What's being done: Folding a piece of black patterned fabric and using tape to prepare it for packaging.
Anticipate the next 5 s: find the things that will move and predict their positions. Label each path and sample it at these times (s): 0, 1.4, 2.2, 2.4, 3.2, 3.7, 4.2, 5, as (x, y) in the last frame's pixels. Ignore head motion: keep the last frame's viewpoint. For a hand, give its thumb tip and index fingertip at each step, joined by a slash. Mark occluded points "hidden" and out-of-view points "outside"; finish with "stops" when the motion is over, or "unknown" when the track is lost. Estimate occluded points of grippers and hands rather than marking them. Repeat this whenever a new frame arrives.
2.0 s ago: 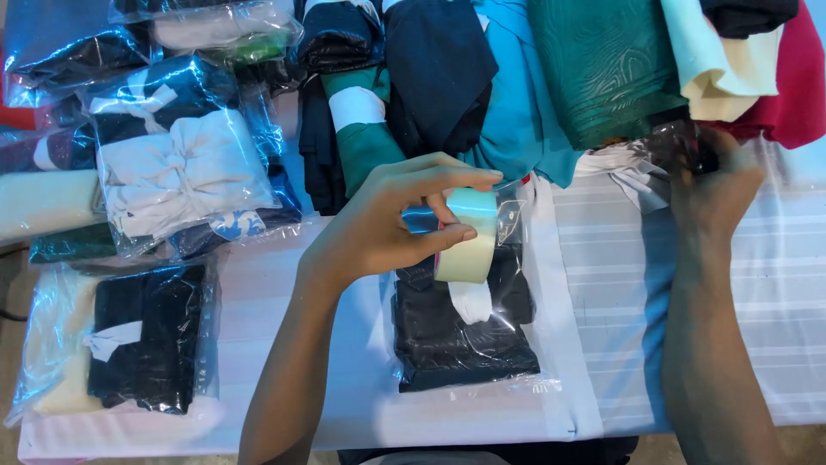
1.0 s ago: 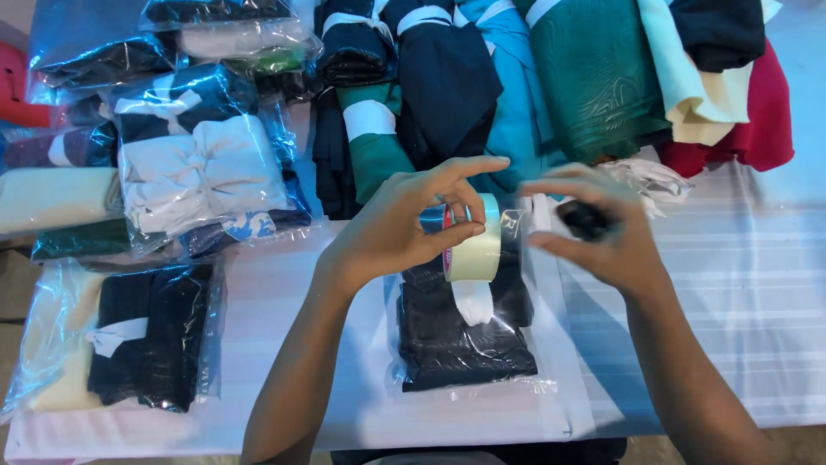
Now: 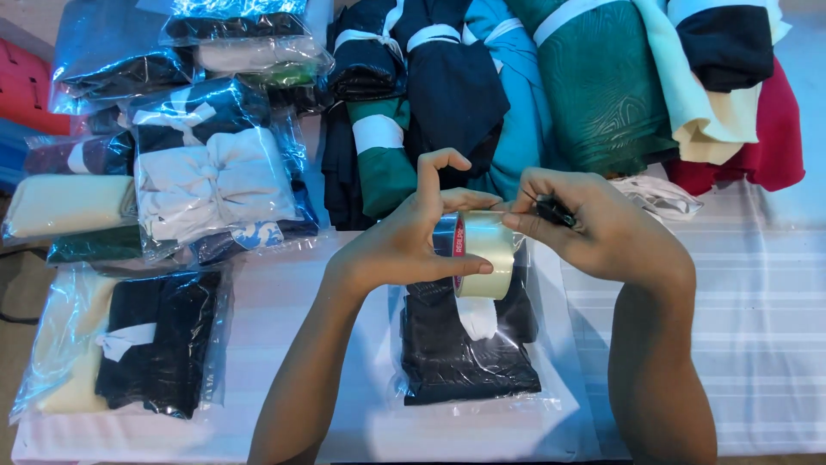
roll of clear tape: (484, 254) (504, 262) (504, 268) (504, 269) (499, 274) stops
black thread snips: (555, 212) (607, 205) (612, 198) (612, 200) (636, 165) (632, 223) (569, 227) (565, 225)
left hand: (486, 268)/(473, 176) (519, 276)/(508, 188) (521, 300)/(551, 239) (518, 303)/(550, 230) (512, 305)/(544, 222) (512, 277)/(537, 210) (512, 280)/(534, 206) (497, 242)/(539, 210)
right hand: (507, 222)/(517, 230) (542, 222)/(546, 212) (544, 224)/(541, 213) (541, 226)/(540, 216) (550, 170)/(613, 76) (601, 252)/(603, 219) (539, 260)/(526, 225) (529, 254)/(515, 224)

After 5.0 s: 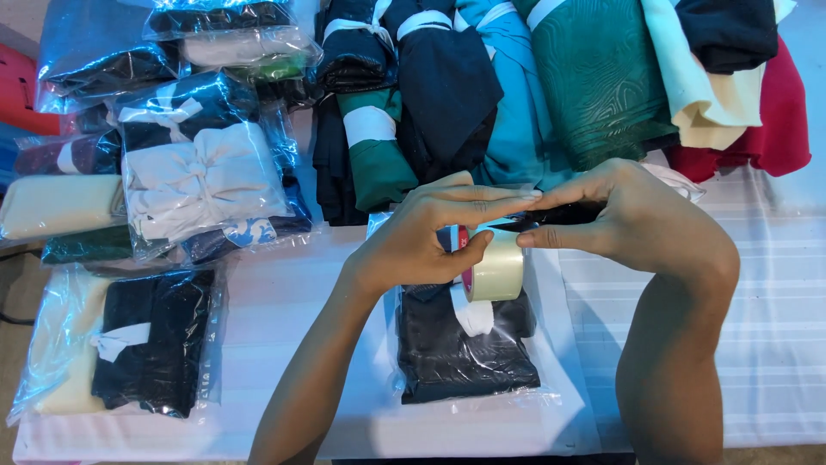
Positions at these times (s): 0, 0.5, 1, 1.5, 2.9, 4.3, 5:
black thread snips: (561, 214) (560, 213) (558, 212) (551, 212) (633, 196) (566, 280) (566, 280)
left hand: (492, 232)/(534, 199) (495, 228)/(531, 197) (494, 228)/(531, 195) (493, 230)/(529, 193) (494, 234)/(531, 186) (514, 258)/(517, 149) (498, 235)/(494, 126)
right hand: (524, 245)/(511, 214) (525, 242)/(507, 215) (520, 240)/(505, 220) (517, 237)/(502, 218) (587, 224)/(603, 206) (524, 239)/(518, 226) (531, 241)/(530, 234)

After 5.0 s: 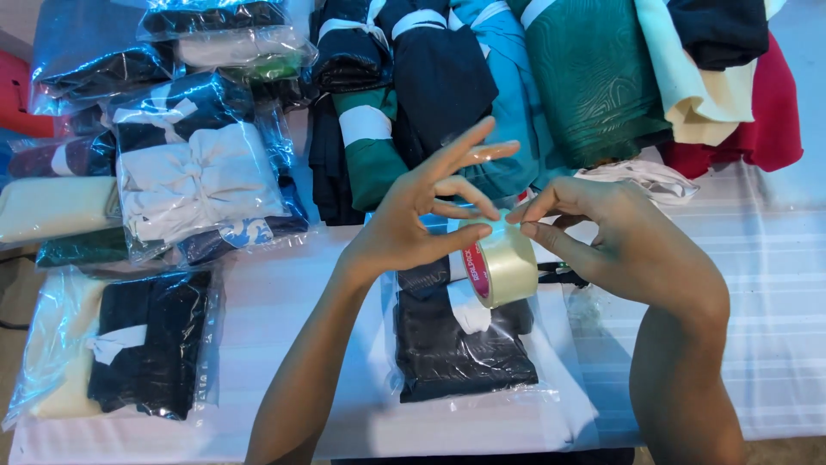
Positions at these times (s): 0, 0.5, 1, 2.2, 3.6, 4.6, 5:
left hand: (492, 232)/(487, 123) (495, 226)/(487, 121) (487, 213)/(481, 117) (519, 231)/(516, 149) (520, 241)/(492, 119) (517, 278)/(516, 156) (514, 281)/(507, 153)
right hand: (526, 238)/(525, 231) (514, 252)/(518, 232) (500, 245)/(511, 196) (522, 225)/(520, 215) (520, 217)/(518, 213) (532, 251)/(524, 244) (527, 238)/(519, 234)

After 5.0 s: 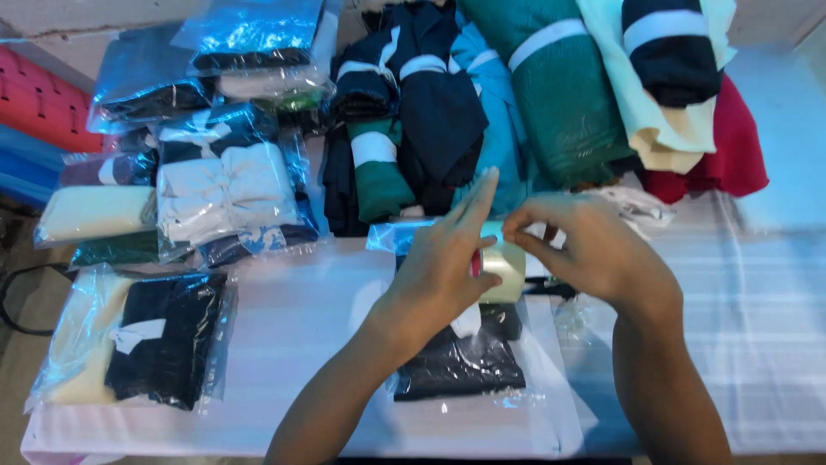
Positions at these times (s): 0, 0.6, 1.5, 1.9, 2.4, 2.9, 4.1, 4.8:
roll of clear tape: (498, 265) (497, 265) (492, 268) (493, 263) (713, 226) (699, 228) stops
black fabric in clear plastic bag: (458, 324) (458, 324) (458, 324) (458, 324) (458, 324) (458, 324) (456, 306) (461, 313)
left hand: (501, 283)/(492, 167) (505, 290)/(489, 155) (495, 303)/(479, 166) (512, 287)/(497, 151) (513, 234)/(501, 140) (514, 247)/(504, 147) (399, 235)/(405, 223) (441, 290)/(431, 250)
right hand: (511, 241)/(504, 238) (503, 244)/(498, 235) (486, 239)/(487, 236) (492, 293)/(475, 235) (677, 214)/(717, 191) (643, 191)/(622, 182) (494, 280)/(494, 253) (464, 242)/(466, 244)

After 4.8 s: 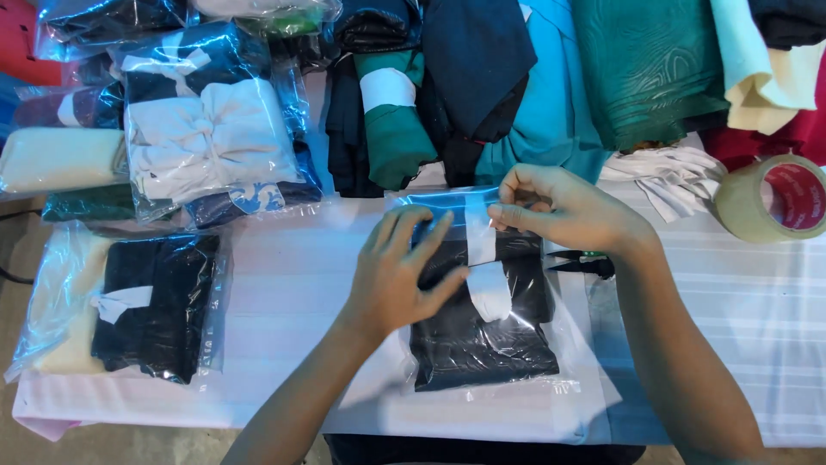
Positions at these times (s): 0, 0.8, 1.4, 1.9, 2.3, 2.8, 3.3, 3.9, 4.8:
black fabric in clear plastic bag: (481, 289) (484, 292) (485, 294) (487, 294) (489, 292) (490, 298) (493, 305) (466, 280) (344, 307)
left hand: (463, 265)/(453, 218) (484, 304)/(452, 254) (485, 294)/(463, 265) (483, 297)/(463, 266) (487, 298)/(467, 262) (487, 310)/(464, 263) (494, 311)/(470, 270) (481, 387)/(451, 300) (333, 380)/(325, 357)
right hand: (494, 212)/(496, 213) (475, 245)/(488, 255) (476, 243)/(477, 244) (480, 238)/(504, 177) (481, 258)/(508, 166) (498, 362)/(480, 271) (496, 357)/(484, 277) (515, 370)/(558, 284) (358, 268)/(392, 227)

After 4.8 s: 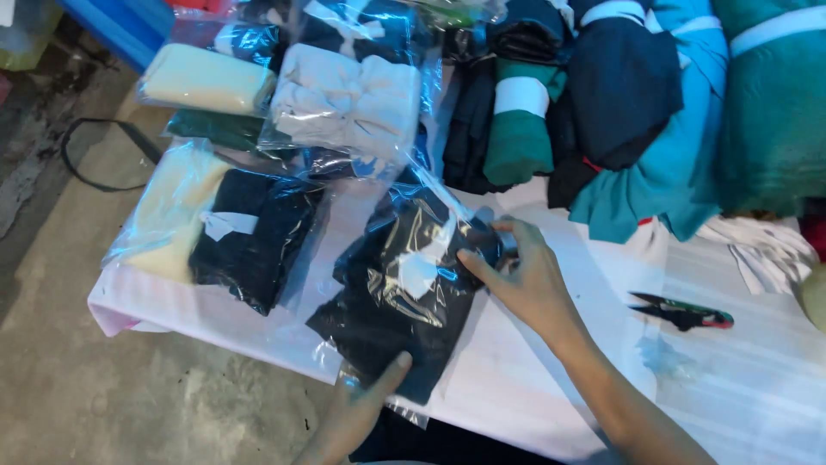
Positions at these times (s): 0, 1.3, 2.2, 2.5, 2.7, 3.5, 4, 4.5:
black fabric in clear plastic bag: (407, 287) (199, 215) (206, 204) stops
crumpled clear tape scrap: (669, 358) (669, 358) (669, 358) (669, 358) (669, 358) (710, 370) hidden hidden
left hand: (406, 348)/(387, 327) (286, 285)/(275, 256) (326, 315)/(296, 243) (487, 299)/(493, 235) (554, 250)/(565, 205) (668, 375)/(732, 364) (729, 281)/(758, 273) outside
right hand: (464, 251)/(492, 223) (221, 205)/(218, 162) (462, 295)/(461, 273) (472, 295)/(467, 273) (494, 276)/(491, 271) (471, 396)/(445, 371) (478, 381)/(491, 365) (499, 360)/(513, 345)

